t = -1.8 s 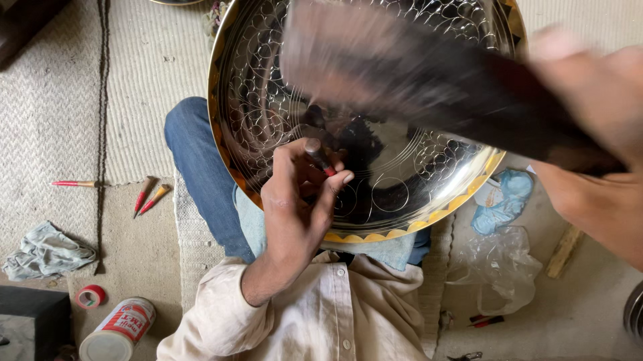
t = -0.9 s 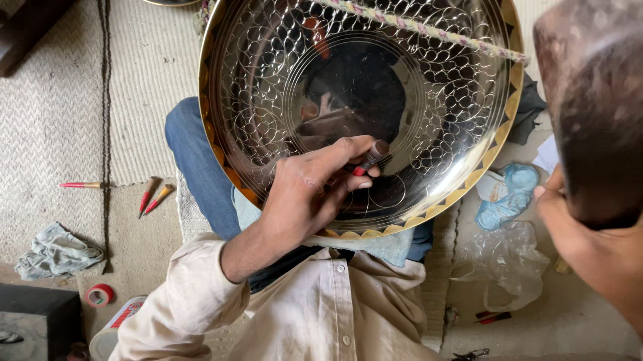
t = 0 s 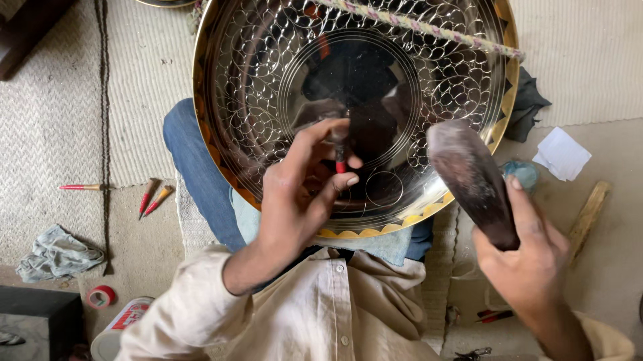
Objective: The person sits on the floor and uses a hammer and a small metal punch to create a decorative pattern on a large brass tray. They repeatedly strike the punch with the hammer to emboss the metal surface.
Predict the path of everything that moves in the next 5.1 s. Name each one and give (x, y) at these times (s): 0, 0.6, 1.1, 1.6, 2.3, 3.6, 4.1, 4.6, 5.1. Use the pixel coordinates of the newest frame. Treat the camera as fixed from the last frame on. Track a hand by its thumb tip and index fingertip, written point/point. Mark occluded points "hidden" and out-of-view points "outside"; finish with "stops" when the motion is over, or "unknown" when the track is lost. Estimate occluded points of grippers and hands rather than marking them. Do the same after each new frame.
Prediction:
dark wooden mallet: (472, 183) (458, 113) (514, 215) (452, 248) (477, 243) (432, 105) (361, 115) (385, 135) (534, 216)
metal punch with red band: (341, 155) (352, 157) (398, 196) (398, 230) (408, 210) (326, 150) (292, 162) (282, 154) (378, 142)
left hand: (353, 177)/(346, 128) (355, 175)/(355, 135) (349, 201)/(423, 177) (370, 219)/(434, 226) (376, 205)/(447, 208) (316, 171)/(320, 119) (312, 169)/(281, 154) (314, 162)/(282, 143) (374, 165)/(389, 118)
right hand: (479, 216)/(511, 180) (492, 184)/(483, 97) (480, 255)/(521, 221) (444, 263)/(492, 246) (440, 263)/(486, 252) (480, 173)/(461, 99) (478, 138)/(367, 90) (466, 176)/(440, 114) (440, 226)/(488, 205)

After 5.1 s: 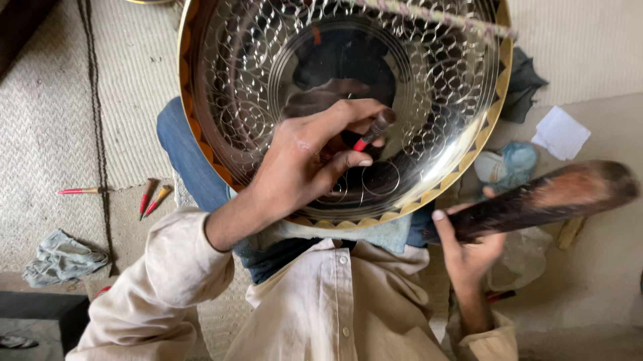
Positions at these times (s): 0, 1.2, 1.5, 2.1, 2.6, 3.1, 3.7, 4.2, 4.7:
dark wooden mallet: (537, 201) (479, 109) (517, 187) (474, 207) (491, 197) (499, 99) (429, 79) (498, 179) (448, 232)
metal punch with red band: (371, 133) (369, 140) (396, 170) (396, 181) (394, 168) (356, 130) (322, 137) (385, 161) (386, 204)
left hand: (368, 157)/(380, 108) (359, 157)/(375, 119) (356, 173)/(418, 151) (371, 173)/(434, 171) (348, 167)/(420, 147) (346, 148)/(356, 107) (333, 152)/(317, 114) (340, 170)/(398, 140) (354, 200)/(419, 200)
right hand: (441, 216)/(489, 192) (514, 193)/(533, 119) (475, 228)/(512, 198) (437, 233)/(495, 213) (476, 227)/(504, 205) (490, 165)/(515, 112) (505, 146)/(477, 75) (476, 218)/(521, 165) (438, 239)/(467, 225)

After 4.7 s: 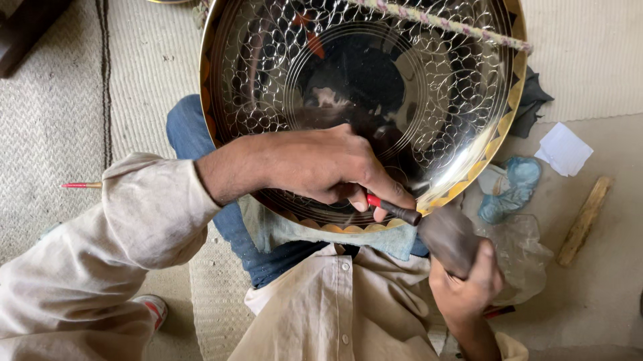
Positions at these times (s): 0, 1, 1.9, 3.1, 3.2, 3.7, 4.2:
dark wooden mallet: (450, 241) (469, 116) (453, 129) (472, 205) (479, 187) (430, 130) (435, 138)
metal punch with red band: (392, 209) (350, 137) (346, 144) (360, 144) (357, 152) (327, 151) (308, 140)
left hand: (360, 203)/(425, 206) (334, 154)/(350, 111) (339, 159)/(352, 122) (344, 166)/(376, 137) (341, 162)/(368, 131) (329, 160)/(331, 127) (333, 157)/(314, 123)
right hand: (440, 247)/(469, 235) (477, 185)/(491, 113) (499, 194)/(488, 117) (459, 232)/(506, 208) (478, 219)/(535, 187) (480, 178)/(458, 106) (468, 185)/(485, 124)

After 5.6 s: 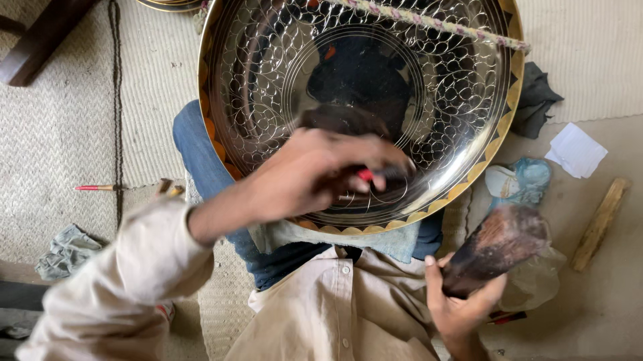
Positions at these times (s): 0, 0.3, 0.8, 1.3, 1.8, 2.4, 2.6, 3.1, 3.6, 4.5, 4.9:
dark wooden mallet: (494, 251) (466, 186) (430, 120) (471, 194) (498, 263) (493, 262) (458, 239) (541, 96) (448, 111) (524, 257) (517, 239)
metal punch with red band: (380, 174) (331, 150) (334, 157) (376, 179) (387, 221) (393, 215) (386, 178) (323, 158) (344, 158) (404, 210) (400, 203)
left hand: (351, 173)/(399, 163) (337, 173)/(326, 132) (335, 177)/(333, 138) (328, 192)/(385, 161) (347, 210)/(416, 217) (357, 211)/(417, 206) (343, 190)/(402, 172) (339, 175)/(319, 141) (339, 180)/(346, 145) (363, 204)/(433, 198) (349, 204)/(423, 192)
right hand: (429, 263)/(489, 249) (462, 226)/(509, 198) (481, 188)/(473, 117) (473, 242)/(521, 186) (442, 269)/(473, 254) (442, 270)/(480, 260) (443, 269)/(483, 245) (496, 173)/(537, 108) (495, 191)/(468, 109) (458, 276)/(531, 255) (460, 263)/(527, 238)

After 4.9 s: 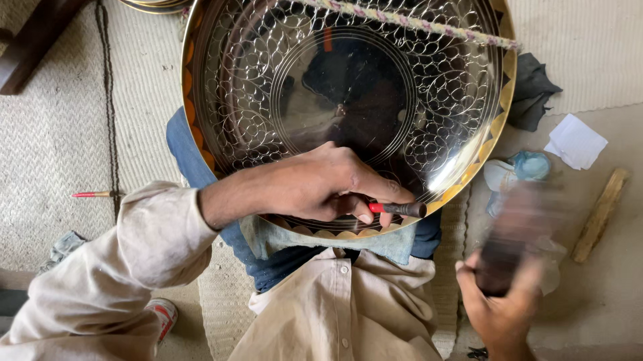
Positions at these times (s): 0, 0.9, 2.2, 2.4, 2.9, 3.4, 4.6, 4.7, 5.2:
dark wooden mallet: (514, 239) (470, 104) (460, 255) (455, 253) (473, 256) (519, 172) (572, 248) (569, 270) (535, 154)
metal punch with red band: (395, 209) (325, 166) (398, 227) (398, 231) (406, 223) (394, 181) (405, 196) (406, 199) (381, 168)
left hand: (344, 211)/(418, 197) (342, 185)/(325, 151) (365, 229)/(426, 228) (373, 226)/(425, 227) (377, 224)/(431, 219) (342, 199)/(403, 162) (359, 198)/(434, 180) (366, 201)/(436, 186) (348, 177)/(390, 144)
right hand: (458, 264)/(525, 237) (507, 180)/(505, 105) (460, 271)/(483, 271) (447, 273)/(478, 263) (459, 269)/(525, 270) (479, 234)/(519, 179) (507, 250)/(602, 232) (518, 254)/(634, 255) (494, 212)/(528, 159)

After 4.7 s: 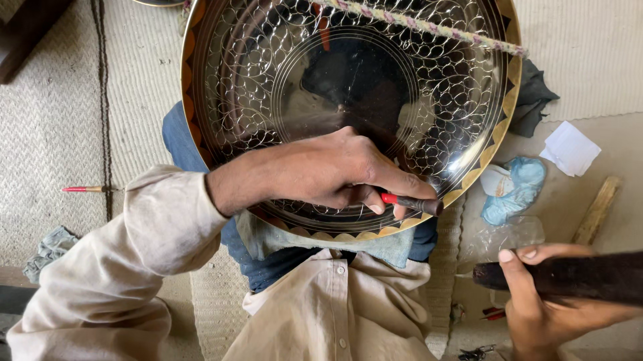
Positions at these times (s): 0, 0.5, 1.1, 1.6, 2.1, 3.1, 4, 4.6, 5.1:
dark wooden mallet: (568, 278) (540, 161) (424, 90) (416, 136) (559, 222) (565, 249) (467, 231) (508, 241) (471, 155)
metal punch with red band: (410, 203) (385, 170) (327, 161) (326, 170) (349, 175) (401, 187) (407, 206) (406, 204) (367, 156)
left hand: (368, 203)/(442, 191) (351, 177)/(397, 146) (342, 176)/(328, 142) (341, 175)/(318, 151) (291, 312)/(284, 278) (368, 192)/(428, 170) (381, 205)/(439, 211) (374, 201)/(439, 202) (346, 170)/(375, 128)
right hand: (516, 260)/(633, 265) (495, 217)/(533, 166) (516, 152)/(466, 80) (507, 155)/(448, 90) (468, 207)/(551, 183) (469, 259)/(563, 264) (445, 254)/(488, 247) (461, 250)/(514, 251) (506, 213)/(525, 154)

